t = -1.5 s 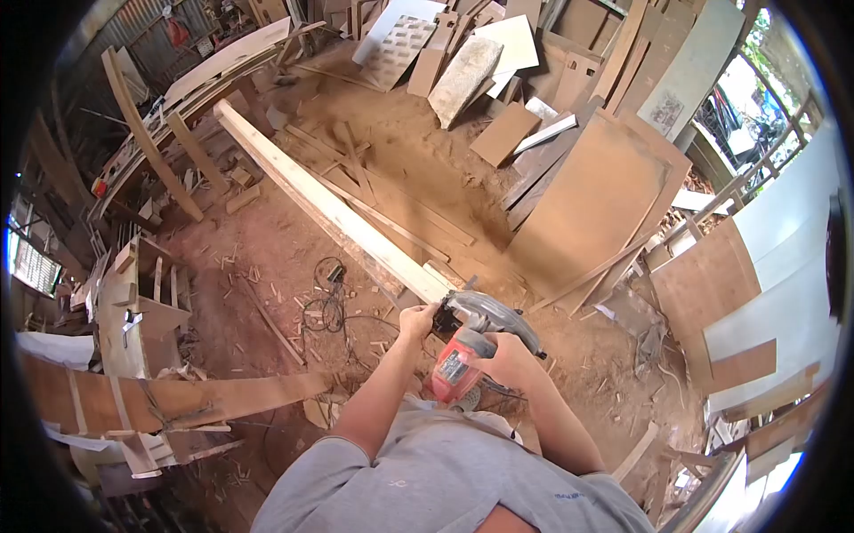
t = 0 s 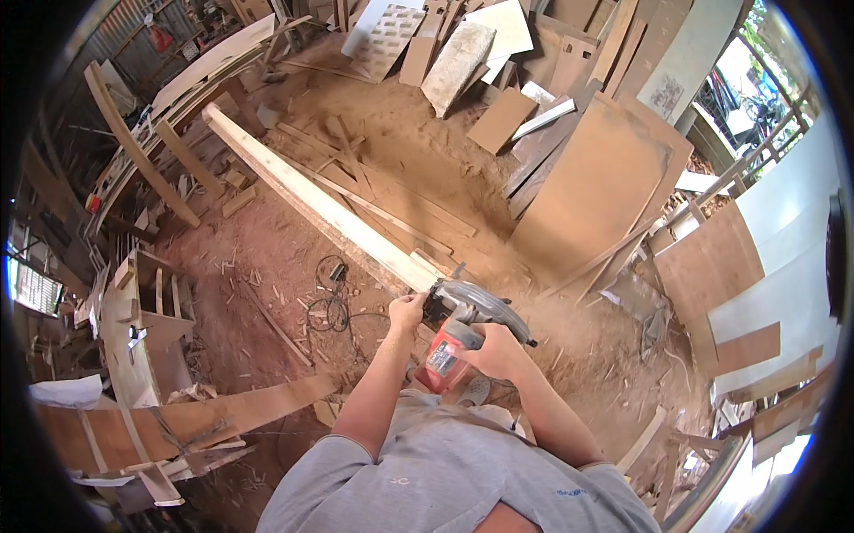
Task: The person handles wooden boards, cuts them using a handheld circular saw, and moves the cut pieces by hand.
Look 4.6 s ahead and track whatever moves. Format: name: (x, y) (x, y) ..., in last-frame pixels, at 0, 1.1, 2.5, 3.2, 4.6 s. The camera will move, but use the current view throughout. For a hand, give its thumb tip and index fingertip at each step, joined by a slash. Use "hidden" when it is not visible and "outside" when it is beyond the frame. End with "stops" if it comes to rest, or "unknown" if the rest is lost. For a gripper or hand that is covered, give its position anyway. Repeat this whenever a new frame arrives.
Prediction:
red and grey circular saw: (464, 329) (444, 313) (419, 288) (412, 278) (394, 271)
left hand: (425, 291)/(426, 300) (410, 281)/(412, 291) (386, 262)/(392, 270) (375, 255)/(382, 260) (362, 252)/(365, 250)
right hand: (453, 351)/(467, 339) (433, 335)/(447, 324) (401, 306)/(415, 298) (388, 294)/(399, 280) (367, 278)/(374, 277)

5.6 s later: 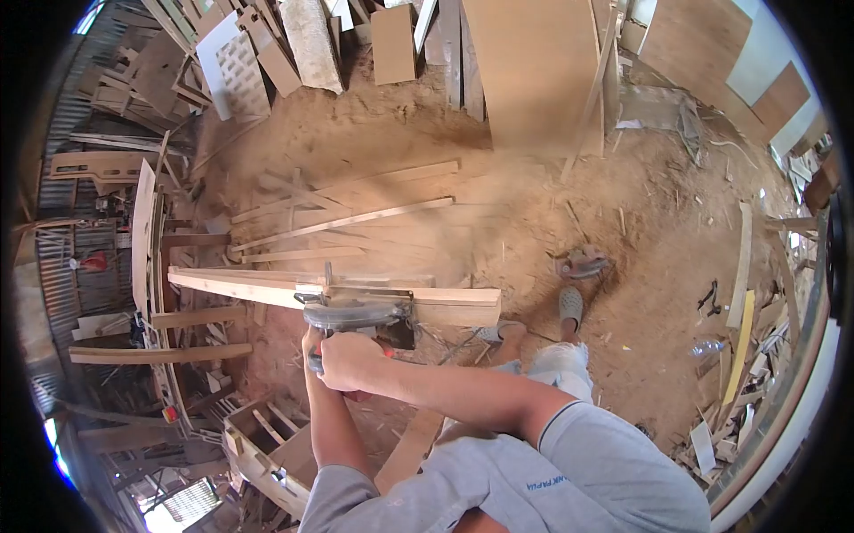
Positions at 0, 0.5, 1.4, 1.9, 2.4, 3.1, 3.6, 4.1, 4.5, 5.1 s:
red and grey circular saw: (358, 324) (354, 322) (338, 316) (327, 314) (320, 309) (304, 308) (290, 308) (278, 309) (272, 306) (265, 303)
left hand: (320, 313)/(325, 308) (317, 317)/(323, 312) (306, 313)/(312, 309) (298, 310)/(305, 306) (294, 310)/(300, 306) (282, 307)/(289, 304) (273, 304)/(282, 303) (265, 304)/(274, 303) (259, 302)/(268, 302) (251, 300)/(260, 300)
right hand: (325, 374)/(339, 368) (329, 369)/(338, 366) (302, 366)/(317, 357) (293, 367)/(304, 356) (284, 363)/(298, 351) (268, 359)/(279, 346) (255, 356)/(266, 336) (244, 351)/(255, 331) (237, 347)/(252, 332) (228, 342)/(246, 333)

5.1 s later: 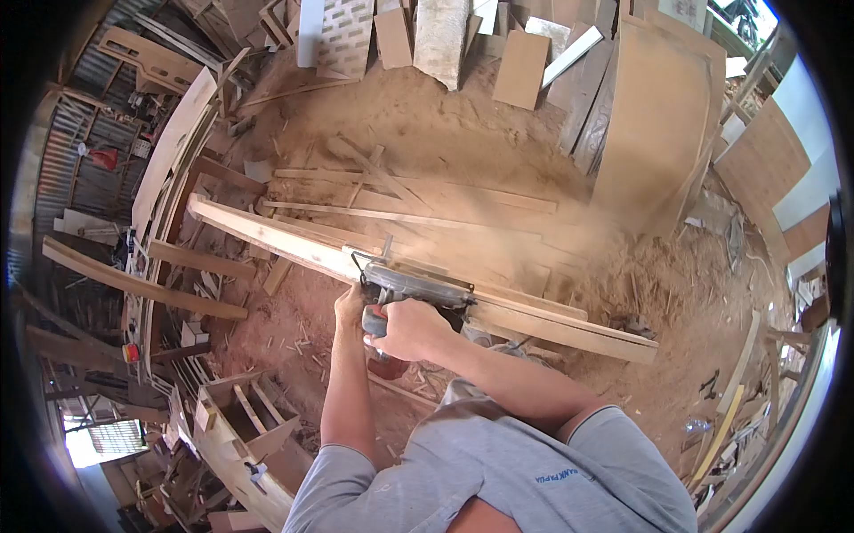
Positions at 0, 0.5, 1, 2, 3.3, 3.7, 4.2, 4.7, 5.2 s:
red and grey circular saw: (410, 294) (393, 289) (378, 284) (352, 275) (317, 264) (307, 258) (301, 254) (293, 253) (283, 249)
left hand: (359, 280)/(371, 283) (348, 272)/(360, 277) (336, 271)/(347, 276) (319, 264)/(327, 266) (293, 253)/(303, 259) (287, 249)/(295, 255) (276, 246)/(286, 252) (272, 245)/(280, 251) (265, 242)/(273, 248)
right hand: (370, 340)/(395, 332) (351, 330)/(377, 323) (334, 323)/(359, 316) (307, 308)/(321, 295) (271, 291)/(293, 279) (262, 285)/(283, 272) (250, 277)/(272, 270) (242, 271)/(263, 268) (235, 267)/(255, 262)

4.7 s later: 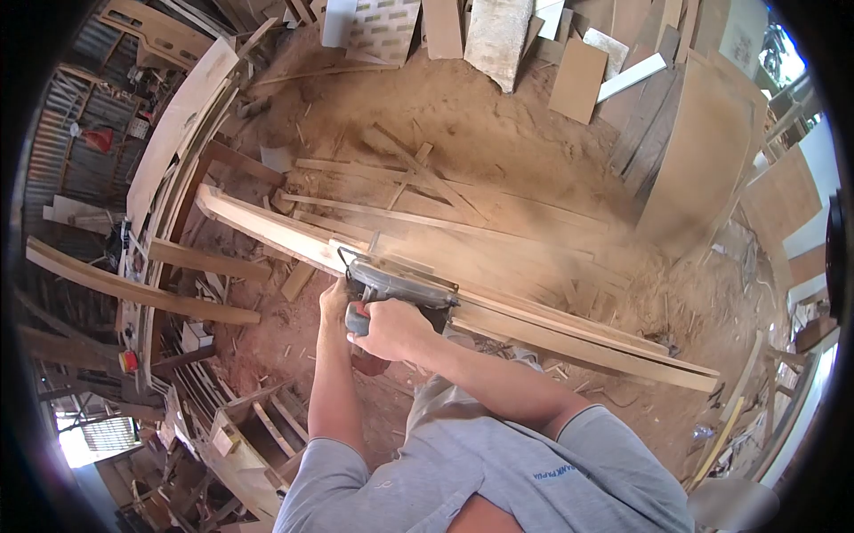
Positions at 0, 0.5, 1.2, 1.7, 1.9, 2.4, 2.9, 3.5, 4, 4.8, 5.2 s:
red and grey circular saw: (395, 294) (378, 288) (357, 280) (338, 271) (330, 267) (320, 259) (307, 251) (292, 244) (284, 241) (270, 237) (265, 237)
left hand: (344, 273)/(353, 280) (333, 268)/(342, 275) (316, 261)/(327, 267) (303, 251)/(315, 259) (297, 249)/(309, 258) (288, 247)/(299, 253) (280, 243)/(289, 248) (270, 237)/(277, 242) (261, 233)/(271, 240) (253, 230)/(262, 234) (248, 229)/(257, 234)
right hand: (353, 338)/(377, 327) (332, 328)/(357, 316) (306, 314)/(331, 307) (288, 306)/(316, 297) (283, 303)/(312, 294) (276, 294)/(296, 281) (262, 285)/(286, 278) (245, 273)/(267, 268) (238, 268)/(259, 263) (224, 261)/(246, 256) (220, 258)/(242, 254)

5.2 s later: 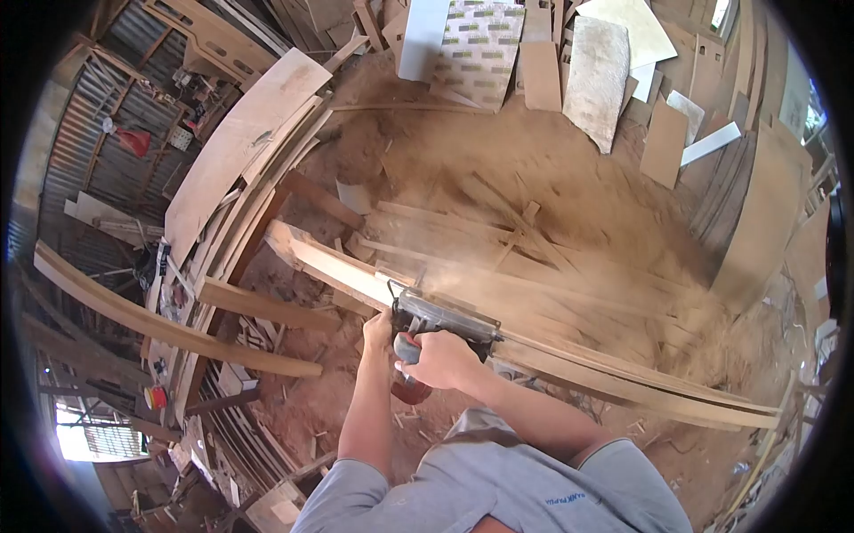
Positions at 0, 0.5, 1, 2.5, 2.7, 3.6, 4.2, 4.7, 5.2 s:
red and grey circular saw: (439, 326) (425, 321) (409, 317) (369, 297) (366, 293) (344, 283) (335, 283) (328, 281) (326, 279)
left hand: (389, 304)/(400, 311) (379, 299)/(389, 305) (367, 295)/(377, 302) (337, 281)/(346, 285) (333, 279)/(342, 284) (317, 269)/(324, 275) (314, 276)/(312, 268) (310, 272)/(310, 268) (306, 267)/(311, 268)
right hand: (401, 365)/(426, 356) (386, 354)/(408, 346) (367, 347)/(391, 340) (321, 318)/(347, 312) (316, 315)/(342, 309) (295, 299)/(315, 296) (288, 291)/(303, 293) (285, 291)/(297, 292) (283, 285)/(298, 291)

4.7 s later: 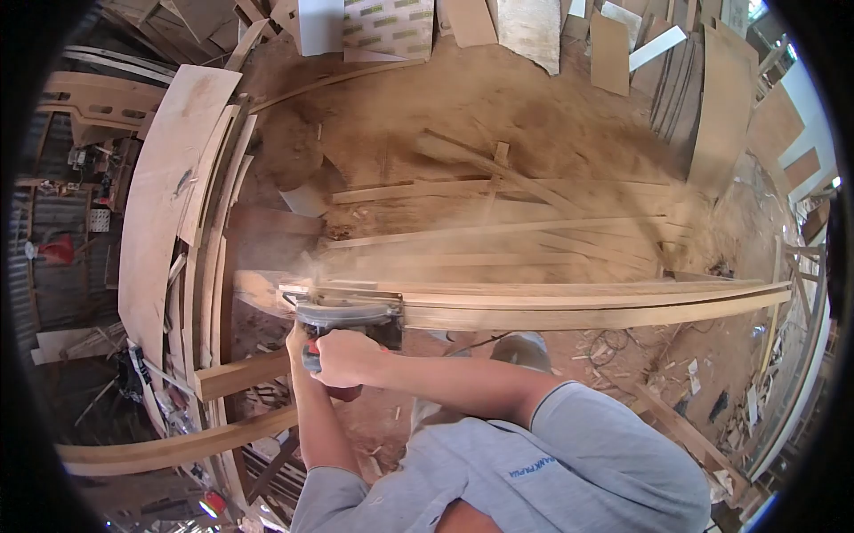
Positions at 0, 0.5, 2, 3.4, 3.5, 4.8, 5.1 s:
red and grey circular saw: (347, 324) (344, 323) (361, 321) (361, 322) (356, 320) (497, 320) (620, 306)
left hand: (313, 318)/(308, 312) (306, 314)/(309, 311) (308, 308)/(318, 311) (307, 310)/(319, 312) (305, 309)/(317, 311) (411, 331)/(407, 320) (505, 335)/(499, 312)
right hand: (322, 373)/(334, 364) (316, 368)/(334, 362) (341, 368)/(350, 357) (342, 365)/(356, 358) (338, 364)/(351, 357) (519, 383)/(520, 345) (628, 342)/(631, 323)

